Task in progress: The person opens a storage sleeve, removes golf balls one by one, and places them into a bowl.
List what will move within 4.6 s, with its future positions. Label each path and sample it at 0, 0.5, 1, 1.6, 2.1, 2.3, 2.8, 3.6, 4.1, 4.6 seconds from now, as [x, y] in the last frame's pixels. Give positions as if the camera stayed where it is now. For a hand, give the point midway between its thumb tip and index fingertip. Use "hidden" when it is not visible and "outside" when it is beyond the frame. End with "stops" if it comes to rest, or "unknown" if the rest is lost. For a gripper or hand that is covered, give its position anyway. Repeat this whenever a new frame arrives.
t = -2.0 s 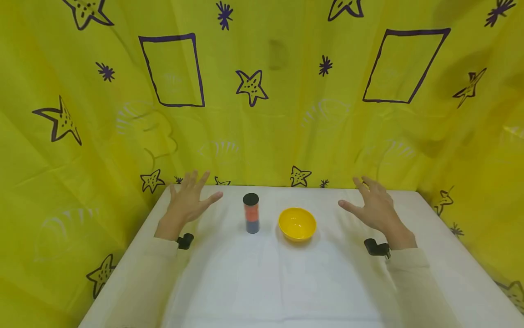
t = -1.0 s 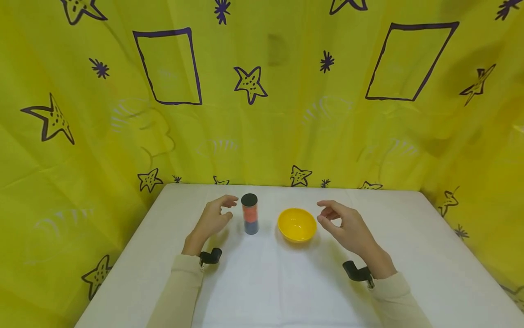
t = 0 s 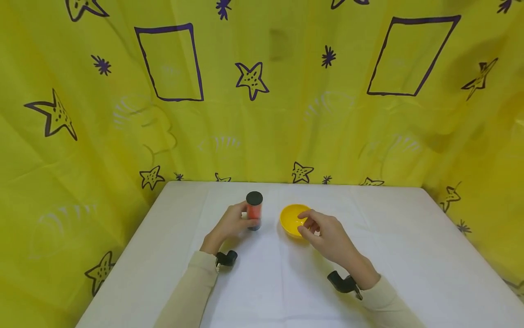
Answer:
clear plastic storage sleeve: [254, 213] [260, 214] [267, 216] [275, 219] [278, 220] [278, 220] [277, 223] [275, 225] stops
round black lid: [255, 198] [267, 206] [281, 213] [295, 216] [299, 217] [299, 218] [298, 220] [297, 222] stops
orange golf ball: [255, 208] [261, 213] [273, 215] [284, 217] [288, 220] [288, 220] [287, 223] [286, 225] stops
orange golf ball: [254, 215] [256, 216] [264, 217] [271, 220] [274, 220] [274, 221] [273, 224] [272, 226] stops
left hand: [262, 215] [266, 220] [272, 221] [278, 224] [282, 225] [282, 225] [281, 228] [279, 232] stops

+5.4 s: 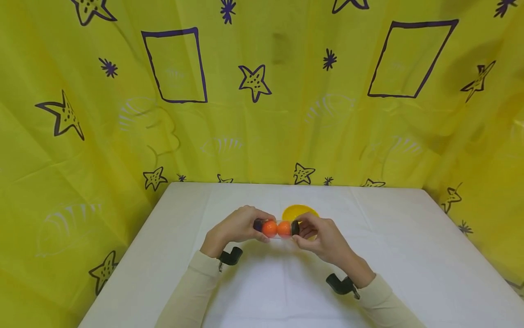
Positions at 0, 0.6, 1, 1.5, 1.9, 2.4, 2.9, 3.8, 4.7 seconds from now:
clear plastic storage sleeve: [273, 228] [263, 217] [261, 214] [259, 213] [259, 213] [260, 214] [261, 215] [270, 215] [276, 217]
round black lid: [296, 228] [300, 225] [296, 227] [288, 239] [283, 249] [282, 255] [284, 259] stops
orange golf ball: [284, 229] [274, 216] [271, 213] [269, 212] [269, 212] [269, 213] [271, 214] [282, 216] [290, 219]
orange golf ball: [269, 229] [258, 217] [256, 215] [254, 213] [254, 214] [255, 214] [257, 215] [266, 215] [275, 217]
blue golf ball: [258, 225] [247, 216] [245, 214] [244, 213] [244, 213] [244, 214] [245, 214] [254, 214] [260, 215]
left hand: [276, 236] [266, 225] [264, 222] [261, 219] [261, 218] [261, 219] [263, 220] [272, 219] [278, 219]
right hand: [298, 234] [305, 230] [300, 230] [291, 242] [286, 252] [285, 258] [289, 262] [299, 226] [300, 223]

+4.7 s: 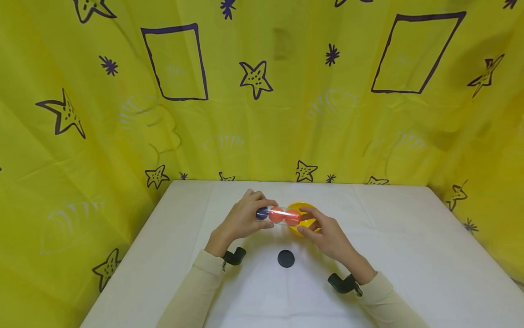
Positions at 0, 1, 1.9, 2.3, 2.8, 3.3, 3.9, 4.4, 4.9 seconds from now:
orange golf ball: [292, 218] [304, 221] [309, 217] [311, 216] [311, 217] [307, 216] [307, 214] [306, 216] [306, 223]
orange golf ball: [277, 215] [289, 214] [287, 212] [286, 211] stops
blue golf ball: [262, 213] [273, 212] [271, 211] [270, 210] stops
right hand: [302, 221] [306, 223] [311, 218] [315, 217] [316, 219] [313, 216] [311, 214] [311, 216] [314, 210]

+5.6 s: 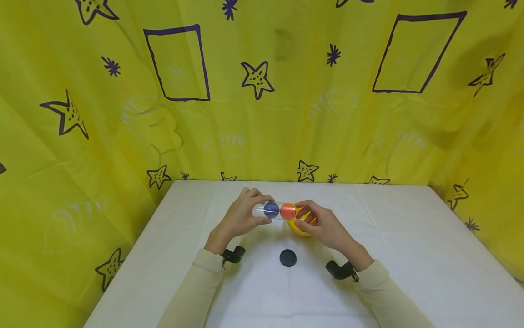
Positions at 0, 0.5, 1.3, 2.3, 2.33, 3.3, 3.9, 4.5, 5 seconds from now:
orange golf ball: [287, 211] [289, 213] [298, 215] [309, 208] [309, 208] [314, 209] [314, 211] [297, 219] [297, 219]
right hand: [299, 217] [299, 215] [303, 217] [312, 210] [313, 209] [319, 211] [319, 213] [320, 214] [322, 210]

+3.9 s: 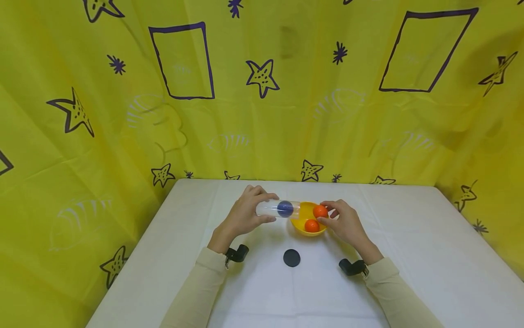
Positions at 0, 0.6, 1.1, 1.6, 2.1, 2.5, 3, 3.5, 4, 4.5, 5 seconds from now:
orange golf ball: [320, 211] [302, 220] stops
blue golf ball: [285, 209] [285, 208] [285, 209] [285, 210] [285, 210] [286, 211] [291, 214] [300, 215] [302, 215] [306, 214] [310, 210]
right hand: [324, 213] [325, 214] [326, 210] [321, 209] [312, 214] [307, 216] [304, 217] [305, 218] [305, 217] [307, 217] [314, 213]

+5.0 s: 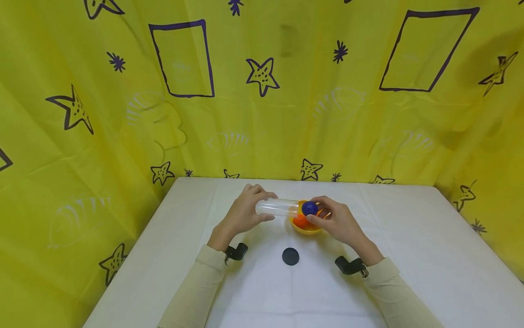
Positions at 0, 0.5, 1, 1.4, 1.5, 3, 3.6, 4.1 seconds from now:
clear plastic storage sleeve: [277, 207] [276, 207] [275, 206] [275, 205] [275, 205] [273, 201] [265, 209] [263, 211]
blue golf ball: [309, 209] [313, 208] [314, 213] [314, 217] [314, 218] [310, 226] stops
left hand: [279, 209] [278, 209] [278, 209] [278, 209] [278, 209] [275, 208] [273, 213] [270, 217]
right hand: [313, 212] [316, 211] [318, 216] [317, 219] [317, 220] [321, 218] [328, 212] [331, 210]

